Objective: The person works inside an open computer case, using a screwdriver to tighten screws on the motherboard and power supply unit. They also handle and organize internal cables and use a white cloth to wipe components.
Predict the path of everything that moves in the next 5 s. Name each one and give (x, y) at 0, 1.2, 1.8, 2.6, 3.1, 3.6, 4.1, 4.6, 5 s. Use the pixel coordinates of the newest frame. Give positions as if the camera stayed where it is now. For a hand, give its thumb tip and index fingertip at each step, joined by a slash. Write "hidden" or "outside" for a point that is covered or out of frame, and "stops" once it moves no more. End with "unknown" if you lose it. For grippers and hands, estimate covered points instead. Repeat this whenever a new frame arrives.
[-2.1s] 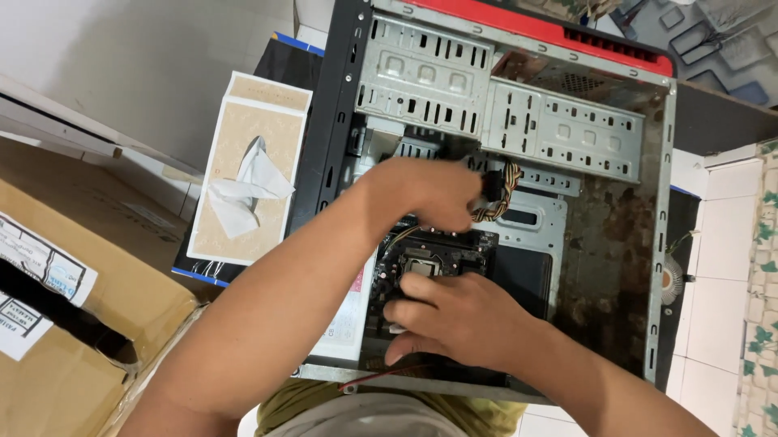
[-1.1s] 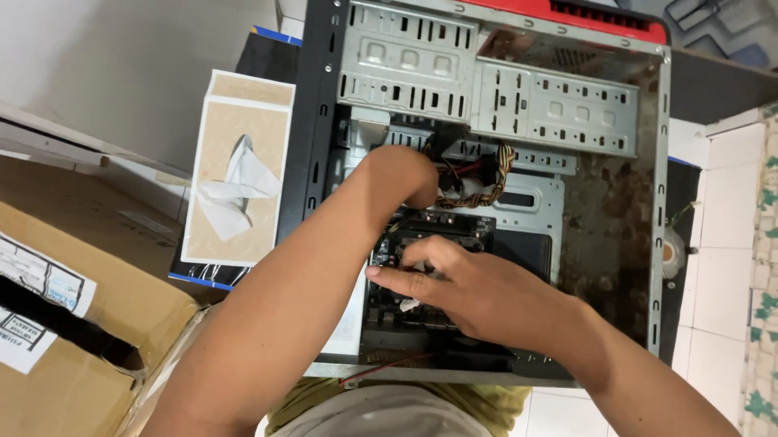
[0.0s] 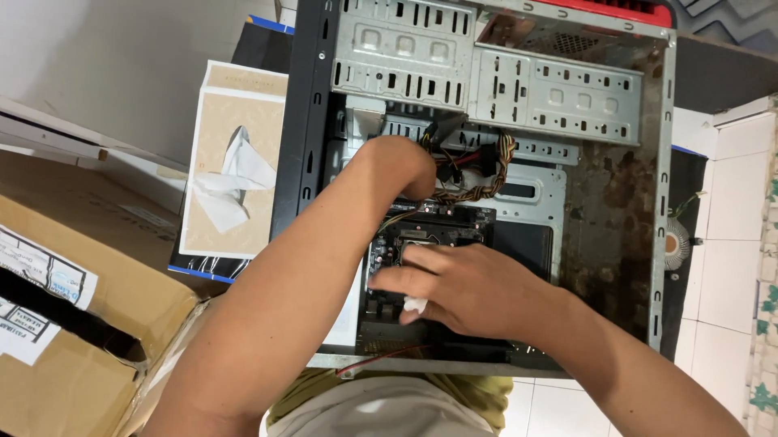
crumpled white tissue: (415, 305) (408, 310) (410, 312) (404, 299) (410, 310) (402, 302) (395, 293) (407, 311) (409, 280)
left hand: (403, 206)/(405, 200) (409, 178)/(408, 182) (419, 193)/(408, 199) (419, 195)/(409, 201) (419, 194)/(406, 203) (417, 195)/(406, 205) (416, 191)/(407, 199) (419, 190)/(409, 196) (426, 186)/(415, 192)
right hand: (400, 317)/(375, 279) (469, 294)/(372, 301) (436, 285)/(389, 277) (443, 285)/(367, 276) (410, 306)/(391, 283) (384, 320)/(369, 286) (394, 302)/(388, 275) (428, 288)/(384, 282) (424, 285)/(391, 262)

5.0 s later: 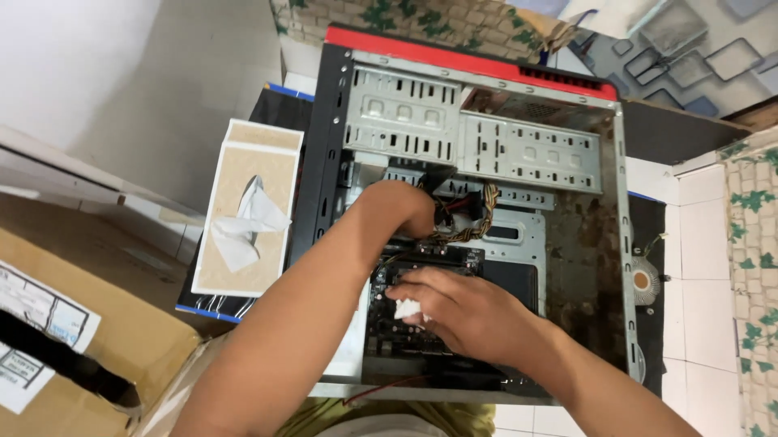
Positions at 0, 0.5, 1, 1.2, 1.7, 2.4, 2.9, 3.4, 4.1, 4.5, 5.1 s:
black-handled screwdriver: hidden (404, 267) (394, 319) (402, 320) (397, 320) (395, 335) (391, 339) (385, 337) (434, 307) (532, 230) (627, 218)
crumpled white tissue: (408, 310) (412, 313) (417, 318) (428, 315) (423, 313) (420, 349) (414, 344) (424, 343) (464, 310) (547, 247) (643, 240)
bundle of multicolored power cables: (452, 227) (433, 216) (433, 216) (433, 216) (433, 216) (433, 216) (433, 216) (433, 216) (433, 216) (439, 219) (465, 218)
left hand: (421, 226)/(410, 232) (388, 285)/(400, 278) (421, 336)/(387, 280) (426, 339)/(384, 278) (396, 329)/(395, 316) (407, 364)/(407, 295) (404, 352)/(400, 297) (391, 352)/(394, 324) (395, 351)/(404, 281) (432, 247)/(428, 238) (444, 235)/(444, 234)
right hand: (422, 315)/(393, 292) (435, 302)/(392, 289) (437, 308)/(398, 295) (434, 302)/(402, 292) (431, 320)/(405, 317) (402, 373)/(424, 335) (414, 351)/(403, 332) (406, 356)/(431, 340) (432, 329)/(421, 294) (512, 226)/(518, 221) (618, 199)/(609, 209)

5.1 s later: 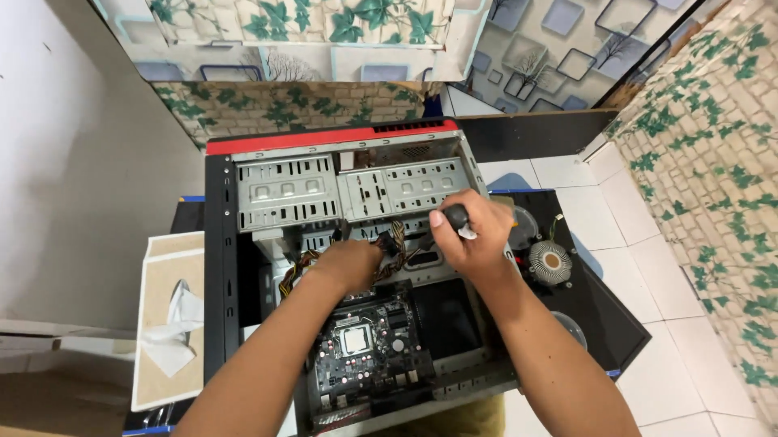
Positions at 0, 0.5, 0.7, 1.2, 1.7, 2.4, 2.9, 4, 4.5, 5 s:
black-handled screwdriver: (450, 220) (447, 216) (443, 216) (453, 207) (424, 217) (387, 186) (418, 193) (401, 209) (380, 237) (372, 248)
crumpled white tissue: (467, 232) (464, 226) (461, 228) (469, 218) (462, 208) (418, 245) (413, 230) hidden hidden hidden
bundle of multicolored power cables: (384, 257) (378, 255) (381, 254) (398, 249) (377, 271) (377, 271) (377, 271) (381, 265) hidden hidden
left hand: (362, 279)/(364, 278) (364, 290)/(361, 289) (371, 287)/(365, 286) (398, 280)/(390, 286) (411, 247)/(401, 264) (371, 204)/(386, 227) (390, 220)/(394, 248) (381, 262)/(370, 269) (379, 267)/(367, 275) (368, 271)/(365, 277)
right hand: (433, 208)/(439, 217) (428, 206)/(434, 211) (426, 209)/(434, 211) (442, 202)/(441, 203) (441, 189)/(436, 191) (409, 211)/(389, 196) (415, 195)/(400, 203) (388, 216)/(377, 213) (364, 252)/(361, 250) (359, 254)/(359, 249)

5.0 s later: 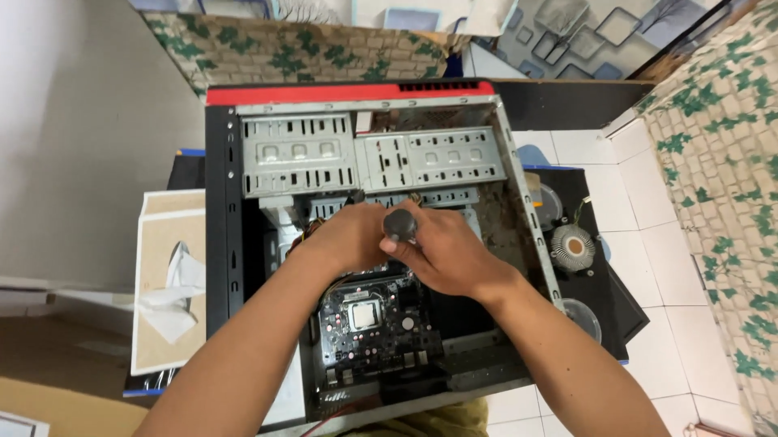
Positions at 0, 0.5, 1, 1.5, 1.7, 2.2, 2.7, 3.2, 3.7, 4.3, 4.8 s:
black-handled screwdriver: (399, 227) (396, 224) (397, 227) (385, 229) (387, 230) outside (653, 371) (640, 358) (579, 326) (574, 321) (587, 325)
left hand: (386, 247)/(381, 252) (389, 246)/(381, 251) (385, 250)/(380, 247) (386, 265)/(384, 255) (388, 266)/(379, 259) (389, 262)/(392, 249) (389, 262)/(395, 244) (382, 259)/(384, 243) (384, 260)/(386, 240) stops
right hand: (385, 234)/(383, 227) (379, 232)/(383, 235) (379, 236)/(372, 230) (381, 251)/(381, 228) (382, 249)/(382, 221) (646, 245)/(684, 241) (631, 359)/(627, 362) (621, 356)/(606, 349) (573, 338)/(580, 338) stops

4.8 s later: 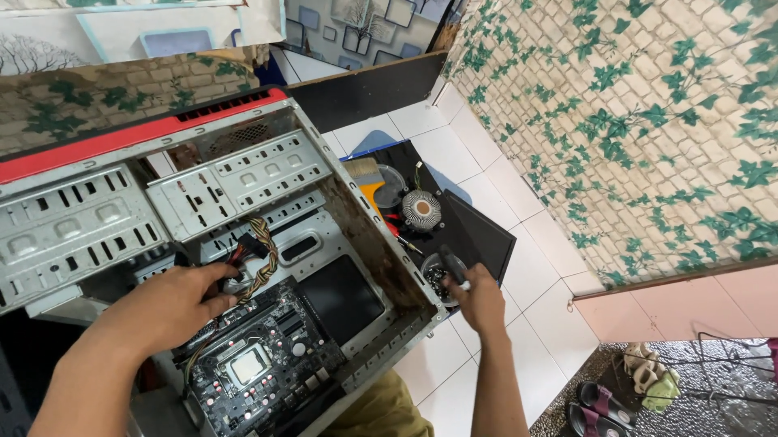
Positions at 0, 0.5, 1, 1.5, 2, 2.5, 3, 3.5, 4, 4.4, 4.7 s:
black-handled screwdriver: (455, 269) (477, 272) (504, 263) (241, 157) (231, 176) (264, 170) (301, 152) (296, 148) (289, 151) (282, 154) (283, 152)
crumpled white tissue: (463, 285) (484, 291) (512, 284) (283, 190) (258, 206) (267, 203) (306, 187) (302, 187) (298, 190) stops
bundle of multicolored power cables: (247, 272) (248, 271) (247, 265) (198, 291) stops
left hand: (231, 298)/(235, 273) (233, 301)/(235, 274) (244, 283)/(254, 268) (218, 233)/(223, 207) (188, 207)/(194, 207) (181, 203)/(186, 195) (169, 200)/(173, 189) (166, 198)/(175, 186) (167, 195)/(174, 181) (164, 193)/(176, 181) (154, 191)/(163, 178)
right hand: (447, 284)/(450, 282) (454, 286)/(456, 284) (482, 276)/(482, 268) (219, 202)/(224, 186) (200, 198)/(204, 203) (269, 158)/(241, 174) (312, 138)/(295, 142) (313, 137)/(290, 140) (308, 138)/(287, 140) (301, 139)/(277, 148) (302, 138)/(278, 146)

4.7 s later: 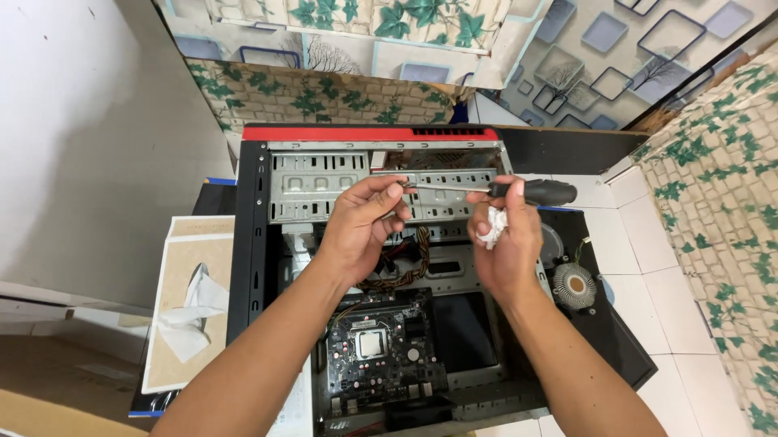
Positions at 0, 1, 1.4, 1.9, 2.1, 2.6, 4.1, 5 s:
black-handled screwdriver: (500, 191) (487, 190) (489, 189) (491, 190) (492, 190) (479, 212) (455, 223) (438, 231)
crumpled white tissue: (492, 227) (481, 227) (483, 226) (485, 225) (489, 225) (481, 236) (462, 249) (447, 258)
bundle of multicolored power cables: (389, 271) (389, 271) (389, 271) (389, 271) (389, 271) (387, 273) (382, 273) (373, 269)
small metal screw: (407, 185) (406, 182) (409, 186) (415, 184) (414, 196) (418, 270) (382, 288) (369, 289)
left hand: (398, 186)/(404, 178) (398, 184)/(401, 177) (404, 190)/(408, 183) (409, 192)/(407, 179) (405, 202)/(408, 188) (356, 286)/(352, 294) (356, 300)/(342, 290) (329, 287)/(328, 292)
right hand: (524, 185)/(497, 184) (502, 183)/(478, 182) (504, 182)/(481, 183) (507, 181)/(485, 183) (510, 181)/(487, 183) (496, 192)/(479, 197) (465, 209)/(452, 208) (446, 219)/(431, 219)

